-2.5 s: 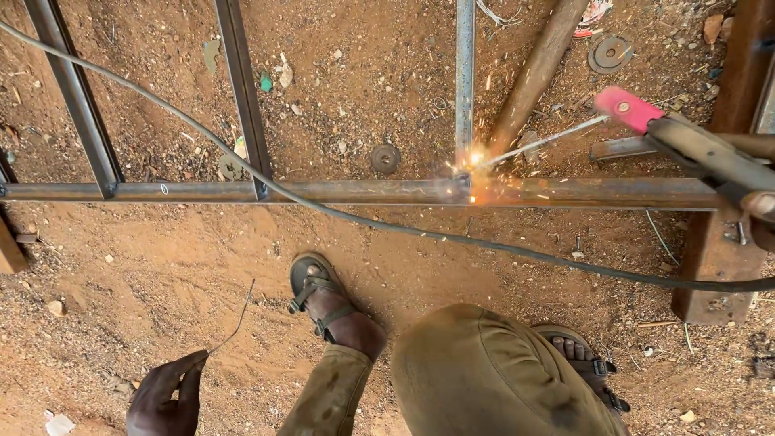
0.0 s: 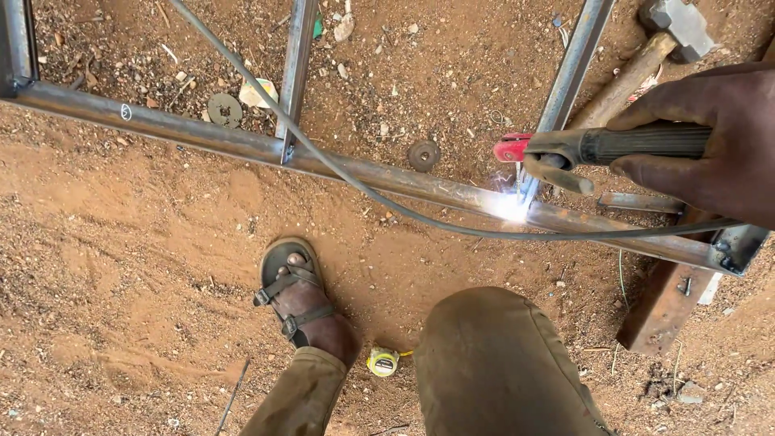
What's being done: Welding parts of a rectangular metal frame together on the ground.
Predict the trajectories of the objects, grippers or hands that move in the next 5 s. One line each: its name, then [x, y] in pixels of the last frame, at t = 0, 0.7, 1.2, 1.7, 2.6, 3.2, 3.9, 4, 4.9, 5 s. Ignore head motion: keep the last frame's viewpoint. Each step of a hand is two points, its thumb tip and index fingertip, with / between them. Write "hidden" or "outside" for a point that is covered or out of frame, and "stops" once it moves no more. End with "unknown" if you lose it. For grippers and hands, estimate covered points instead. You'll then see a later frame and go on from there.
electrode holder with red tip: [587, 147] [566, 140] [477, 220] [475, 226] [485, 209] [490, 216] [474, 215] [470, 216] hidden hidden
thin bent welding rod: hidden hidden hidden hidden [451, 407] [460, 402] [457, 395] [457, 394] [462, 372] [463, 369]
right hand: [624, 170]/[616, 133] [612, 158]/[601, 112] [511, 252]/[513, 205] [499, 258]/[498, 219] [516, 239]/[524, 209] [516, 242]/[521, 213] [499, 240]/[505, 210] [498, 242]/[503, 210] unknown

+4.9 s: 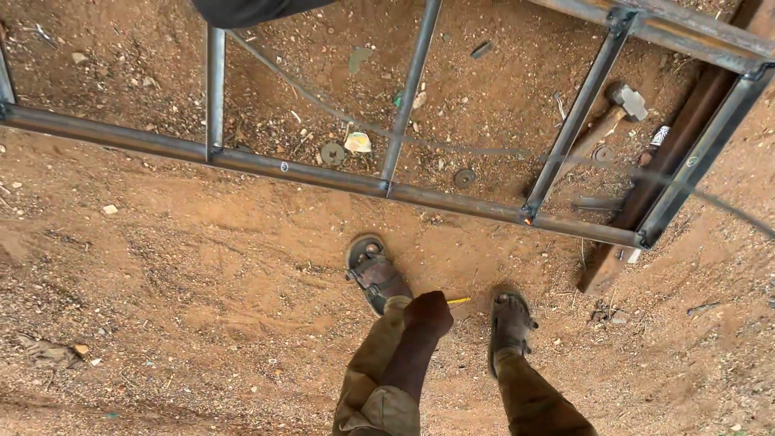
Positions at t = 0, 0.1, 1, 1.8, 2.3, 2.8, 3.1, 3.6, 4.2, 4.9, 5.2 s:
electrode holder with red tip: hidden hidden [575, 118] [528, 121] [502, 132] [483, 130] [480, 120] [443, 119] [422, 118] [419, 115] [416, 114]
thin bent welding rod: [460, 295] [461, 294] [391, 8] [399, 7] [386, 6] [393, 6] [390, 7] [382, 6] [378, 6] [374, 4] outside
left hand: [441, 313]/[438, 307] [435, 308]/[431, 301] [355, 31]/[347, 26] [357, 15]/[365, 14] [347, 13]/[349, 7] [349, 7]/outside [350, 9]/outside [343, 9]/outside [339, 9]/[338, 3] stops

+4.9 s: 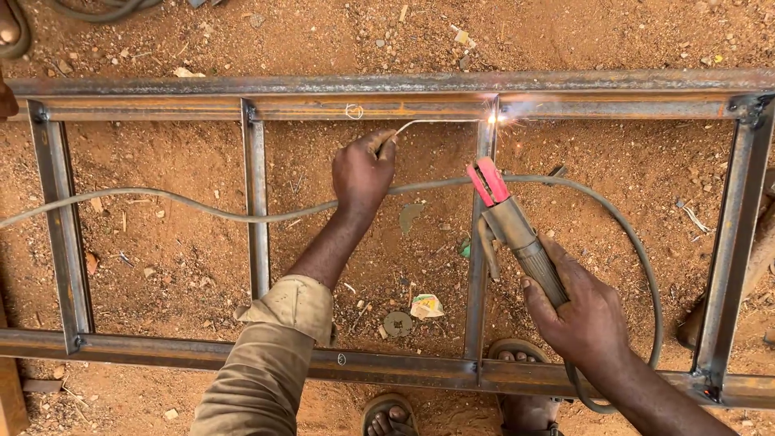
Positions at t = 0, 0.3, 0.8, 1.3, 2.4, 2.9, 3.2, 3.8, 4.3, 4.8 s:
electrode holder with red tip: [515, 231] [511, 232] [559, 206] [554, 207] [570, 211] [563, 212] [565, 209] [553, 208] [518, 220] [506, 227]
thin bent welding rod: [429, 121] [428, 117] [425, 117] [421, 117] [420, 119] [407, 115] [404, 112] [399, 118] [402, 119] [390, 119]
left hand: [390, 144]/[387, 134] [391, 143]/[389, 133] [390, 140]/[387, 131] [388, 140]/[384, 131] [381, 149]/[383, 149] [372, 152]/[375, 148] [371, 153]/[375, 149] [369, 159]/[372, 154] [371, 158]/[374, 154] [359, 163]/[362, 158]
right hand: [529, 284]/[551, 237] [531, 284]/[550, 237] [571, 253]/[569, 219] [564, 254]/[562, 220] [579, 262]/[578, 222] [575, 256]/[568, 222] [576, 255]/[570, 223] [566, 253]/[561, 222] [533, 268]/[551, 229] [522, 282]/[543, 238]

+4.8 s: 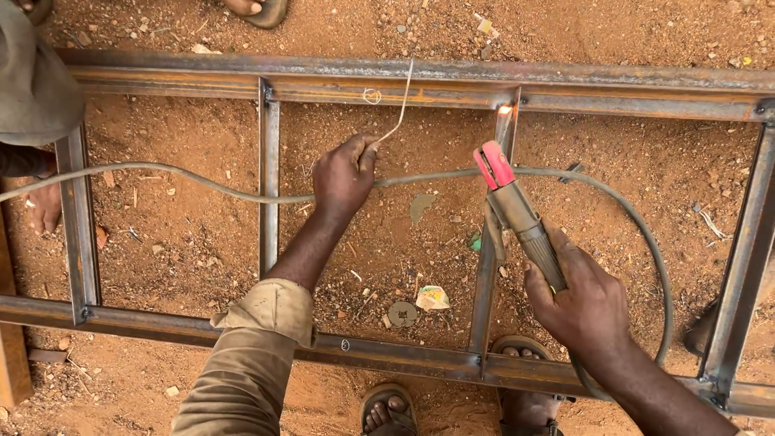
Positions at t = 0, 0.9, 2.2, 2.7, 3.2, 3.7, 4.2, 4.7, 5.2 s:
electrode holder with red tip: [518, 214] [506, 207] [497, 209] [496, 197] [497, 200] [497, 202] [499, 198] [496, 198] [504, 196]
thin bent welding rod: [403, 107] [387, 108] [380, 108] [378, 109] [385, 105] [392, 104] stops
left hand: [372, 150]/[375, 145] [359, 154]/[361, 145] [354, 156]/[356, 148] [352, 155]/[354, 147] [355, 151]/[357, 140] [360, 154]/[361, 138] stops
right hand: [533, 271]/[556, 227] [521, 262]/[541, 214] [517, 261]/[533, 215] [517, 249]/[532, 204] [513, 249]/[527, 208] [508, 253]/[525, 214] [510, 250]/[527, 213] [509, 250]/[526, 211] [519, 249]/[539, 216]

